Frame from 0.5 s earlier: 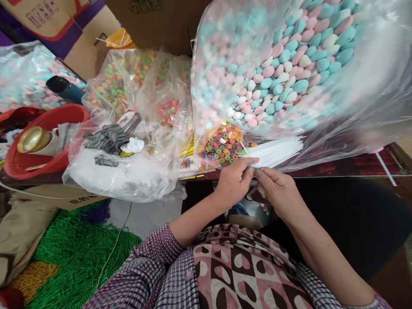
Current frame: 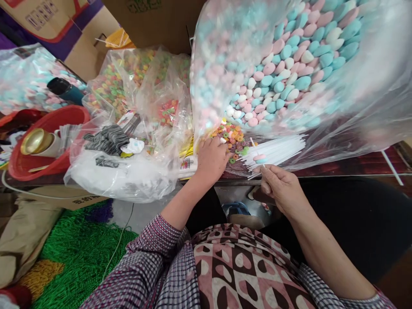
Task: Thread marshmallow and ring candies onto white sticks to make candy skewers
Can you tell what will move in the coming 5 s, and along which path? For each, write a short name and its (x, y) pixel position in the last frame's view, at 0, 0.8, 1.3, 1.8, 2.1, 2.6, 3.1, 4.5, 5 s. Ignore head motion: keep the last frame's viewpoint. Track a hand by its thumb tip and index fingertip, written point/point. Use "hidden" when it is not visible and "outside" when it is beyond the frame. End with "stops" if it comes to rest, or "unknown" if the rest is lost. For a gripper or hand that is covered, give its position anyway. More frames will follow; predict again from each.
white skewer stick: (265, 171) (256, 175) (251, 175) (253, 175) (253, 175) (260, 172) (267, 167) (264, 156) (259, 149)
blue and pink marshmallow pair: (259, 159) (250, 164) (245, 165) (247, 166) (247, 167) (257, 163) (265, 160) (262, 148) (257, 139)
orange ring candy: hidden hidden (231, 146) (236, 148) (238, 150) (255, 156) (264, 153) (261, 140) (256, 131)
pink and white marshmallow pair: hidden hidden hidden hidden hidden hidden hidden (223, 133) (241, 151)
left hand: (230, 151)/(227, 150) (226, 151)/(224, 151) (233, 142)/(230, 143) (240, 149)/(234, 149) (235, 143)/(239, 144) (248, 149)/(254, 152) (221, 141)/(219, 142) (229, 134)/(229, 134) (242, 146)/(241, 140)
right hand: (260, 165)/(253, 171) (250, 171)/(245, 176) (246, 173)/(238, 178) (249, 172)/(241, 179) (248, 172)/(240, 179) (254, 168)/(249, 175) (262, 166)/(254, 172) (257, 155)/(254, 162) (247, 150)/(248, 154)

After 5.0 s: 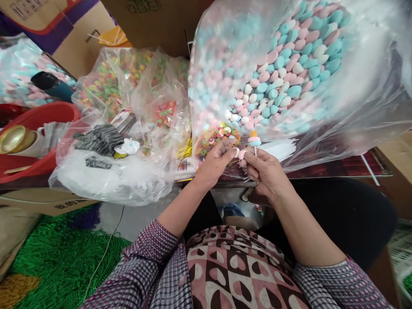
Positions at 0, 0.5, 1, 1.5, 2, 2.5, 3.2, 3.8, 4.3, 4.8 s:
white skewer stick: (256, 151) (261, 152) (256, 153) (247, 174) (249, 175) (253, 173) (245, 172) (264, 158) (263, 158) (260, 159)
blue and pink marshmallow pair: (254, 142) (262, 142) (255, 144) (242, 167) (243, 167) (247, 164) (239, 164) (260, 148) (260, 148) (257, 150)
orange ring candy: (254, 134) (261, 134) (254, 136) (239, 161) (239, 161) (243, 158) (236, 158) (258, 141) (257, 141) (254, 143)
pink and white marshmallow pair: (239, 154) (247, 157) (238, 154) (228, 145) (228, 146) (237, 151) (233, 152) (255, 135) (255, 136) (252, 138)
left hand: (240, 148)/(238, 143) (247, 153)/(242, 154) (244, 153)/(240, 152) (230, 143)/(228, 141) (232, 149)/(229, 143) (237, 151)/(240, 146) (230, 135)/(241, 141) (227, 137)/(231, 130) (228, 163)/(228, 162) (221, 159)/(222, 161)
right hand: (245, 152)/(245, 157) (251, 149)/(250, 158) (247, 152)/(243, 153) (243, 175)/(233, 177) (244, 173)/(233, 178) (247, 169)/(236, 175) (241, 170)/(238, 175) (263, 160)/(255, 163) stops

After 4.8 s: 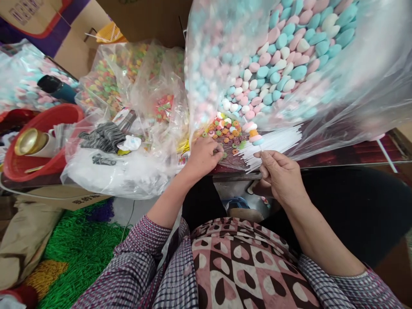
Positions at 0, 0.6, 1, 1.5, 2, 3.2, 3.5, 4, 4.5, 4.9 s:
white skewer stick: (260, 149) (256, 151) (243, 162) (246, 160) (243, 161) (270, 147) (274, 144) (272, 144) (271, 144) (268, 146)
blue and pink marshmallow pair: (256, 140) (251, 143) (236, 155) (239, 153) (236, 154) (270, 137) (274, 135) (272, 135) (270, 133) (265, 136)
orange ring candy: (253, 133) (248, 137) (231, 150) (234, 147) (232, 148) (270, 130) (274, 128) (272, 128) (269, 126) (264, 129)
pink and white marshmallow pair: (250, 127) (244, 131) (226, 144) (229, 142) (229, 143) (270, 123) (275, 120) (272, 121) (268, 118) (262, 121)
green ring candy: (223, 155) (219, 143) (216, 133) (219, 131) (224, 135) (270, 115) (275, 112) (272, 113) (265, 111) (258, 114)
white and pink marshmallow pair: hidden hidden hidden hidden hidden hidden hidden (238, 109) (261, 141) (257, 148)
left hand: (221, 152)/(222, 154) (226, 158)/(226, 159) (218, 129)/(214, 129) (221, 131)/(215, 131) (227, 135)/(221, 133) (248, 116)/(251, 110) (242, 113)/(242, 111) (236, 112)/(240, 109) (265, 144)/(257, 149) (254, 138)/(255, 142)
right hand: (261, 151)/(255, 155) (256, 154)/(250, 158) (244, 164)/(236, 167) (246, 162)/(237, 164) (243, 163)/(234, 166) (268, 148)/(261, 153) (273, 146)/(262, 151) (271, 145)/(261, 150) (264, 146)/(262, 144) (260, 149)/(259, 146)

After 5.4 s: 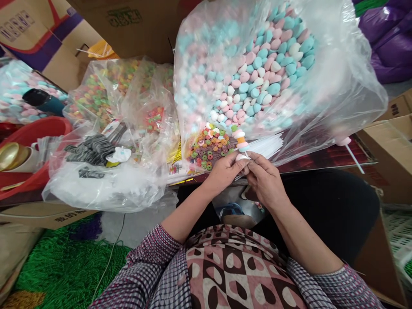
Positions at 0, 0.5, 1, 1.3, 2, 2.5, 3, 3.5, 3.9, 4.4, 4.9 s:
white skewer stick: (247, 155) (239, 165) (236, 166) (234, 167) (233, 164) (405, 161) (358, 156) (333, 153) stops
blue and pink marshmallow pair: (243, 146) (232, 160) (230, 160) (229, 161) (230, 157) (409, 143) (353, 146) (325, 148) stops
orange ring candy: (241, 140) (228, 155) (226, 155) (225, 156) (228, 153) (411, 131) hidden hidden hidden hidden hidden
pink and white marshmallow pair: (239, 134) (224, 150) (223, 151) (222, 151) (227, 147) outside hidden hidden hidden hidden hidden
green ring candy: (234, 129) (220, 146) (220, 146) (220, 147) (294, 131) outside hidden hidden hidden hidden hidden
white and pink marshmallow pair: (242, 159) (215, 143) (215, 144) (216, 143) (223, 141) outside hidden hidden hidden hidden hidden
white skewer stick: hidden hidden hidden hidden hidden hidden hidden hidden hidden (241, 162) (240, 176)
left hand: (248, 160)/(249, 159) (214, 138)/(217, 132) (219, 141)/(222, 134) (217, 141)/(222, 136) (224, 137)/(229, 132) (220, 140)/(212, 123) (227, 147)/(230, 142) (221, 151)/(226, 146) (224, 153)/(230, 149) (234, 158)/(241, 158) (231, 155)/(237, 155)
right hand: (246, 160)/(243, 153) (241, 170)/(235, 163) unknown

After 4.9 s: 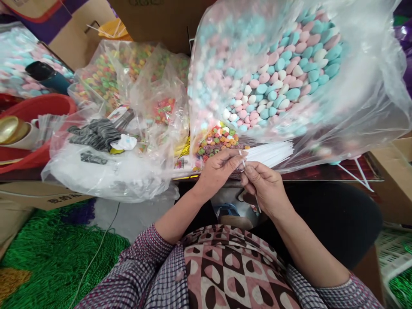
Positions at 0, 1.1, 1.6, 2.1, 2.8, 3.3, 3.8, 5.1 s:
white skewer stick: (250, 179) (260, 162) (248, 183) (246, 177) (260, 177) (260, 179) (259, 180) (254, 160)
blue and white marshmallow pair: hidden hidden hidden hidden hidden hidden (226, 128) (237, 147)
left hand: (244, 156)/(249, 157) (225, 150)/(220, 158) (250, 161)/(255, 159) (248, 159)/(244, 164) (229, 136)/(227, 141) (225, 141)/(223, 143) (223, 131)/(224, 129) (243, 148)/(233, 147)
right hand: (245, 166)/(239, 167) (266, 164)/(254, 160) (250, 170)/(246, 181) (243, 172)/(235, 178) (255, 160)/(247, 162) (254, 161)/(246, 162) (253, 162)/(245, 162) (243, 148)/(237, 145)

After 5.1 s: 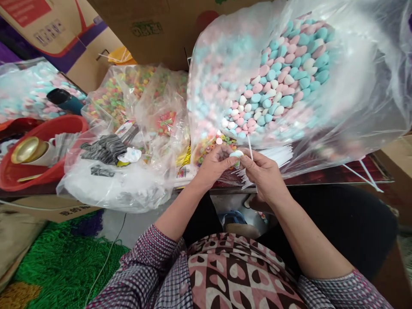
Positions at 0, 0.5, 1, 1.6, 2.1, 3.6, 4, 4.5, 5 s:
white skewer stick: (254, 167) (257, 169) (258, 172) (246, 183) (252, 194) (282, 170) (273, 160) (246, 171) (247, 170)
blue and white marshmallow pair: (236, 154) (245, 159) (234, 156) (230, 154) (231, 158) (278, 149) (269, 144) (240, 164) (240, 164)
left hand: (242, 156)/(232, 154) (243, 158)/(242, 158) (239, 155)/(233, 156) (233, 154)/(229, 151) (236, 160)/(232, 154) (219, 149)/(221, 142) (224, 159)/(224, 155) (221, 149)/(220, 141) (222, 150)/(227, 143)
right hand: (241, 155)/(236, 152) (243, 161)/(241, 156) (249, 163)/(246, 150) (235, 172)/(227, 178) (234, 172)/(228, 183) (271, 152)/(262, 154) (266, 155)/(259, 154) (242, 172)/(239, 181) (242, 173)/(244, 186)

